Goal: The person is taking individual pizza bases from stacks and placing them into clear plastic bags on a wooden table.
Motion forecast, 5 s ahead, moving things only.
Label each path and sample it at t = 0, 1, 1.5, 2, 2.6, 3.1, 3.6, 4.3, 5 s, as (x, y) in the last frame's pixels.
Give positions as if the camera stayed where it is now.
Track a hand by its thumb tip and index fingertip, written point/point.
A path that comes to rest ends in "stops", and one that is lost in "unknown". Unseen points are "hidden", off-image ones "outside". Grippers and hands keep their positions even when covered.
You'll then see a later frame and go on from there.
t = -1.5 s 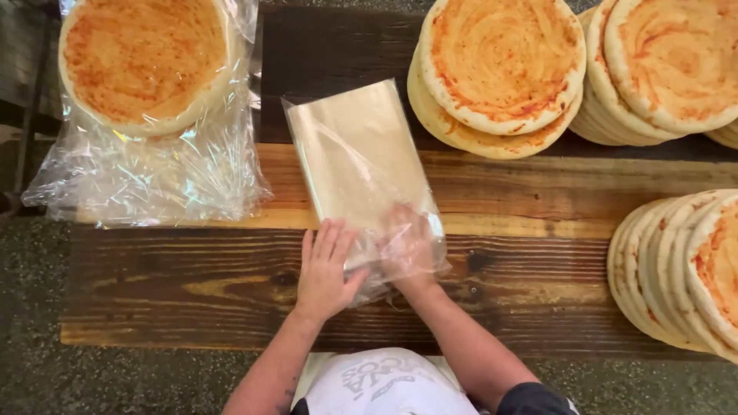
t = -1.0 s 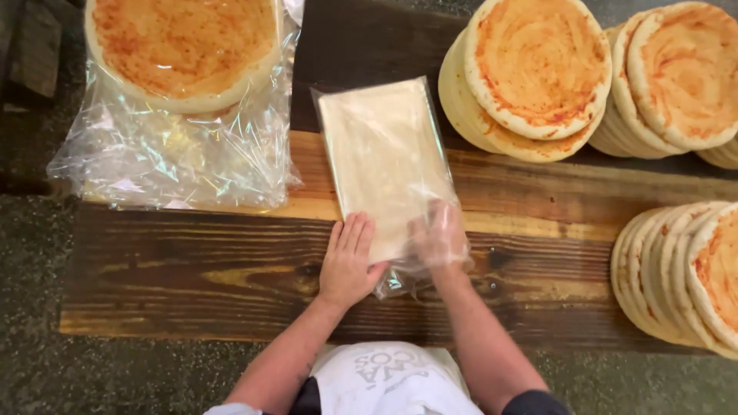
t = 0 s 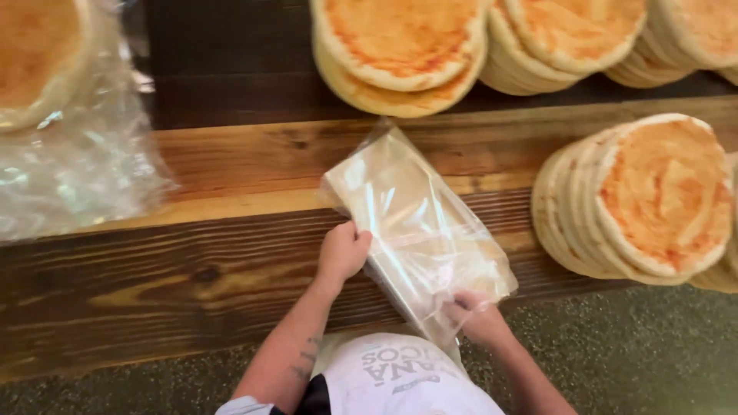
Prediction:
pack of clear plastic bags: (417, 231) (456, 210) (460, 203) stops
clear plastic bag: hidden (606, 359) (361, 264) (318, 175) (337, 209) (363, 213) (306, 213) (312, 226) (305, 207)
left hand: (364, 235)/(360, 247) (488, 279)/(483, 243) (334, 218)/(343, 217) (333, 169)/(325, 161) (413, 221)/(408, 225) (382, 266)/(374, 227) (344, 222)/(341, 224) (204, 187)/(208, 171) (287, 242)/(286, 241)
right hand: (446, 306)/(443, 311) (632, 386)/(617, 379) (519, 148)/(517, 143) (408, 201)/(409, 202) (430, 196)/(437, 219) (454, 218)/(455, 224) (376, 220)/(378, 249) (395, 216)/(402, 220) (436, 9)/outside

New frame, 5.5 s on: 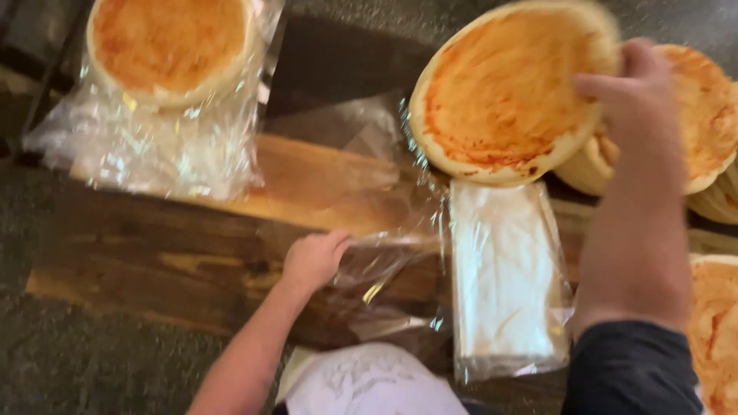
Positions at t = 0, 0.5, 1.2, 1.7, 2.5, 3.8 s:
clear plastic bag: (363, 219) (343, 197) (369, 226) (346, 289) (294, 274) (144, 265)
clear plastic bag: hidden hidden hidden hidden (377, 215) (363, 238)
sauced pizza base: (513, 92) (416, 321) (368, 288) (349, 261) (305, 239) (151, 244)
left hand: (346, 244)/(345, 241) (357, 233)/(362, 232) (304, 250)/(297, 239) (230, 268)/(229, 269) (234, 273)/(234, 278) (335, 269)/(341, 237)
right hand: (572, 89)/(599, 72) (488, 310)/(499, 305) (445, 258)/(450, 262) (449, 294)/(451, 294) (345, 277)/(372, 232) (407, 358)/(411, 345)

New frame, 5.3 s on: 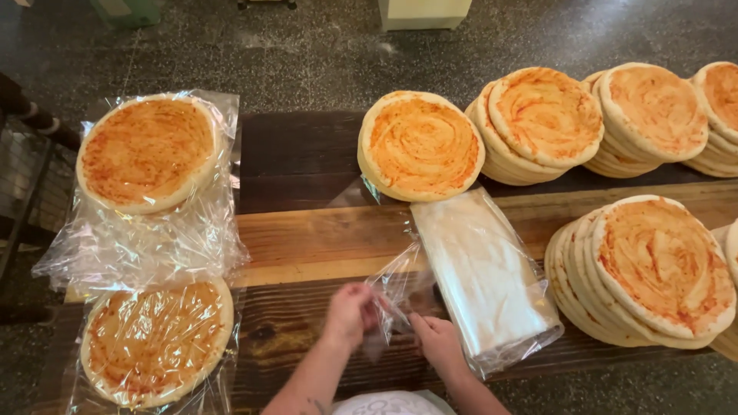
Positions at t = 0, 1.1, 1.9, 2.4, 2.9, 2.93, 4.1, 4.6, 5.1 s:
pack of clear plastic bags: (482, 277) (482, 277) (482, 277) (482, 277) (482, 277) (482, 277) (482, 277) (482, 277) (470, 262)
clear plastic bag: (386, 277) (330, 245) (321, 235) (321, 261) (327, 254) (329, 258) (141, 384) (163, 358) (136, 348)
sauced pizza base: (422, 144) (420, 143) (360, 334) (360, 328) (360, 328) (360, 328) (127, 355) (160, 327) (127, 332)
left hand: (373, 290)/(373, 294) (331, 298)/(333, 298) (339, 282)/(346, 282) (285, 327)/(283, 325) (284, 334)/(277, 331) (291, 338)/(282, 337) outside (198, 385)/(175, 340) (482, 361)/(478, 322)
right hand: (410, 317)/(419, 347) (466, 172)/(472, 185) (414, 320)/(423, 298) (443, 326)/(447, 327) (416, 297)/(417, 289) (424, 306)/(426, 300) (230, 383)/(246, 379) (312, 333)/(310, 320) (539, 356)/(543, 352)

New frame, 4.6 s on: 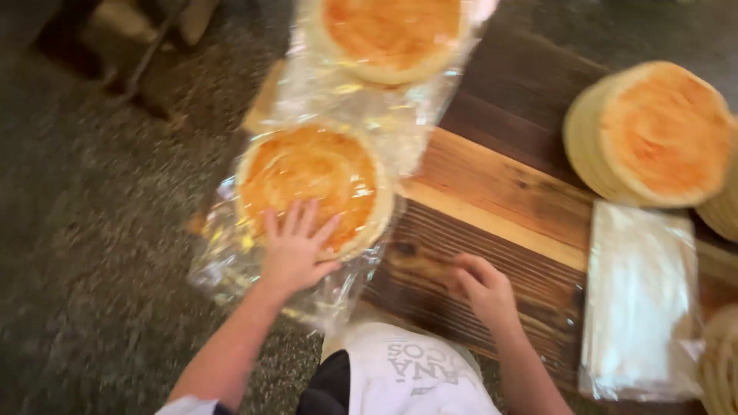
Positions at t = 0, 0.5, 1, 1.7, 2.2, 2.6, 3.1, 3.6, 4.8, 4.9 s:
pack of clear plastic bags: (641, 300) (648, 290) (632, 286) (670, 287) (644, 294) stops
clear plastic bag: (302, 219) (318, 199) stops
clear plastic bag: hidden hidden (641, 351) outside outside (554, 260) (564, 225) (549, 240) (530, 197) (515, 196)
left hand: (338, 263)/(338, 215) (612, 388)/(623, 351) (605, 377)/(648, 339) (669, 363)/(670, 313) (716, 314)/(735, 298) (596, 227)/(618, 191) (581, 311)/(574, 288) (547, 211)/(546, 210) (455, 225)/(468, 220) (461, 235)/(473, 232)
right hand: (458, 274)/(457, 260) (660, 410)/(665, 409) (614, 331)/(640, 325) outside outside (629, 299)/(626, 297) (604, 301)/(601, 306) (578, 319)/(578, 337) (602, 237)/(612, 232) (676, 194)/(689, 209)

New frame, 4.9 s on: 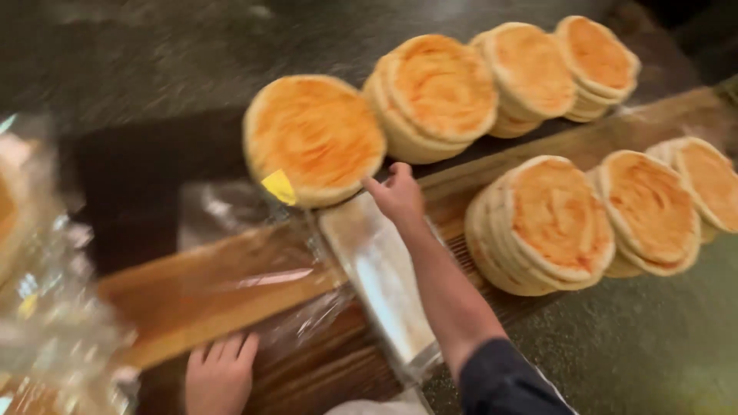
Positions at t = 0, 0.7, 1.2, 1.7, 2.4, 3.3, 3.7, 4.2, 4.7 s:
pack of clear plastic bags: (386, 277) (386, 277) (386, 277) (386, 277) (386, 277) (386, 277) (386, 277) (386, 277) (407, 275)
clear plastic bag: (265, 271) (257, 271) (275, 258) (252, 242) (244, 250) (328, 383) (252, 385) outside outside
sauced pizza base: (316, 136) (342, 147) (390, 414) (308, 370) (308, 370) (338, 393) outside outside outside
left hand: (241, 352)/(250, 338) (272, 332)/(269, 327) (287, 324)/(291, 326) (265, 341)/(265, 328) (219, 377)/(214, 375) outside outside outside outside
right hand: (363, 185)/(384, 185) (395, 169)/(410, 166) (459, 392)/(462, 362) (321, 307)/(327, 276) (324, 271)/(329, 268) (404, 361)/(422, 361) (368, 310)/(377, 308) outside (434, 347)/(445, 376)

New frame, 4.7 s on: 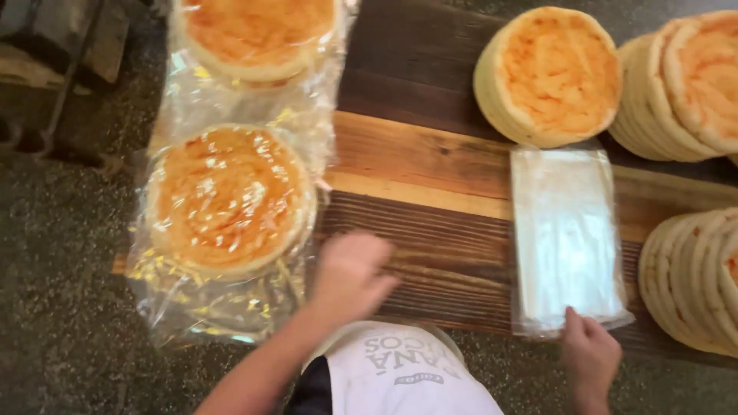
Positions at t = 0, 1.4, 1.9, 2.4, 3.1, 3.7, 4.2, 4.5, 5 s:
pack of clear plastic bags: (565, 240) (563, 222) (553, 238) stops
clear plastic bag: hidden (638, 333) outside (538, 206) (448, 164) (449, 198) (438, 185) (436, 168) (428, 171)
sauced pizza base: (556, 74) (556, 74) (556, 74) (556, 74) (556, 74) (556, 74) (556, 74) (556, 74) (592, 64)
left hand: (397, 284)/(383, 262) (573, 298)/(577, 257) (668, 263)/(680, 244) (513, 200)/(515, 198) (487, 258)/(485, 229) (447, 181)/(448, 187) (389, 206)/(398, 201) (395, 214)/(392, 214) (423, 215)/(422, 213)
right hand: (565, 311)/(562, 340) outside (684, 231)/(690, 227) (631, 222)/(624, 228) (501, 246)/(517, 246) (477, 283)/(476, 300) (497, 245)/(504, 249) (503, 223)/(517, 205) (613, 107)/(623, 108)

